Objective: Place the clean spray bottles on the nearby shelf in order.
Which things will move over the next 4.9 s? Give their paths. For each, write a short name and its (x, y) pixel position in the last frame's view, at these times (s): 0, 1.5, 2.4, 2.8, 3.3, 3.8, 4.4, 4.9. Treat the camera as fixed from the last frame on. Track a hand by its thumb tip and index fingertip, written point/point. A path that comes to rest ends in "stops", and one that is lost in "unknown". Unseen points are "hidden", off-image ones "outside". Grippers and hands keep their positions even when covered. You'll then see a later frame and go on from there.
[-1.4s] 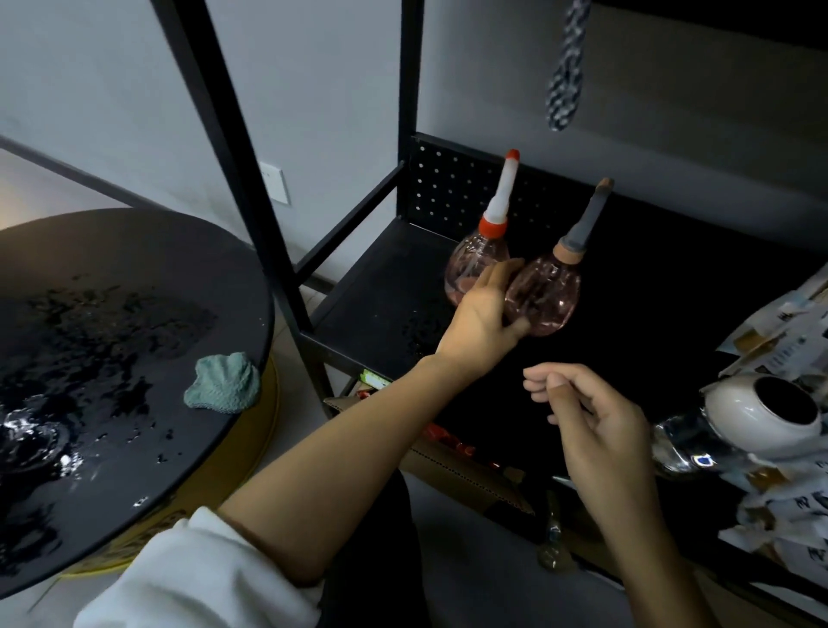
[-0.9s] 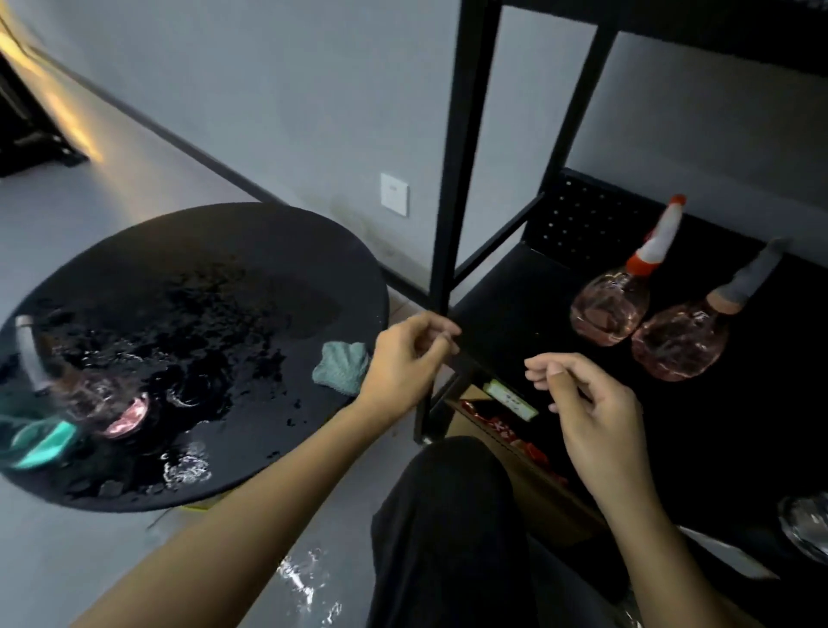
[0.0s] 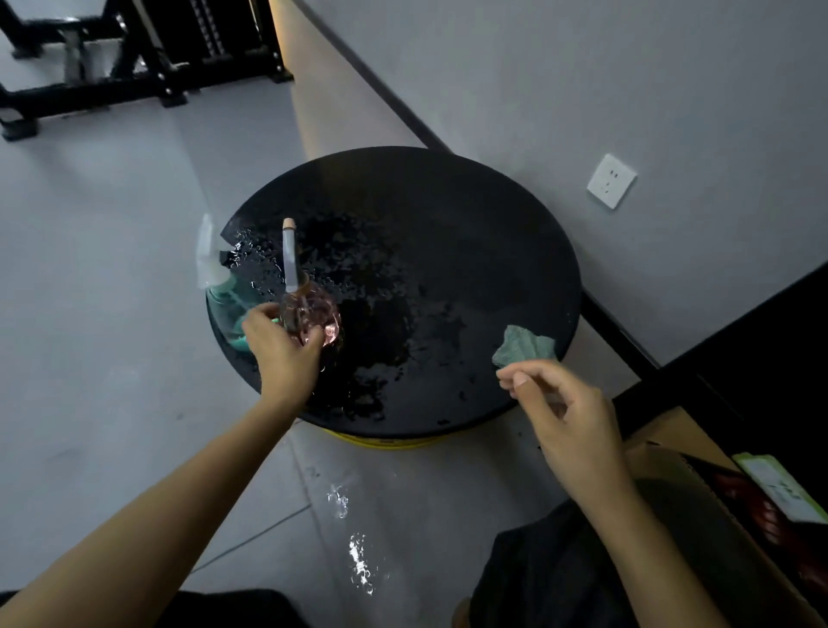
pink spray bottle with gray nozzle: (308, 311) (615, 373) outside outside outside outside stops
left hand: (320, 325)/(283, 309) (603, 425)/(590, 326) outside outside outside (769, 404)/(780, 390) (379, 352)/(391, 348) (252, 327)/(198, 289)
right hand: (518, 377)/(500, 376) (808, 479)/(776, 468) outside outside outside outside (616, 408)/(595, 403) (491, 403)/(470, 405)

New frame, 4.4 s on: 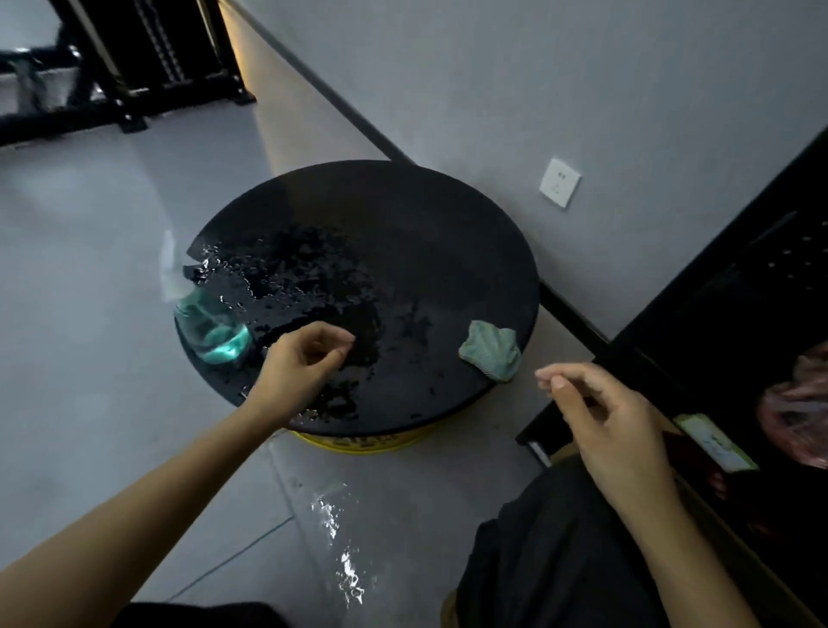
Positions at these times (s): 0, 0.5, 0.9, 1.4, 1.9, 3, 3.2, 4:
green spray bottle with white nozzle: (207, 320) (206, 320) (208, 319) (290, 308) (591, 359) outside outside outside
left hand: (345, 349)/(355, 344) (221, 337)/(166, 303) (228, 339)/(214, 313) (319, 330)/(297, 285) (635, 395)/(606, 299) outside outside outside
right hand: (556, 377)/(538, 375) (449, 386)/(429, 388) (448, 387)/(427, 391) (518, 392)/(496, 391) (813, 463)/(786, 458) outside outside outside

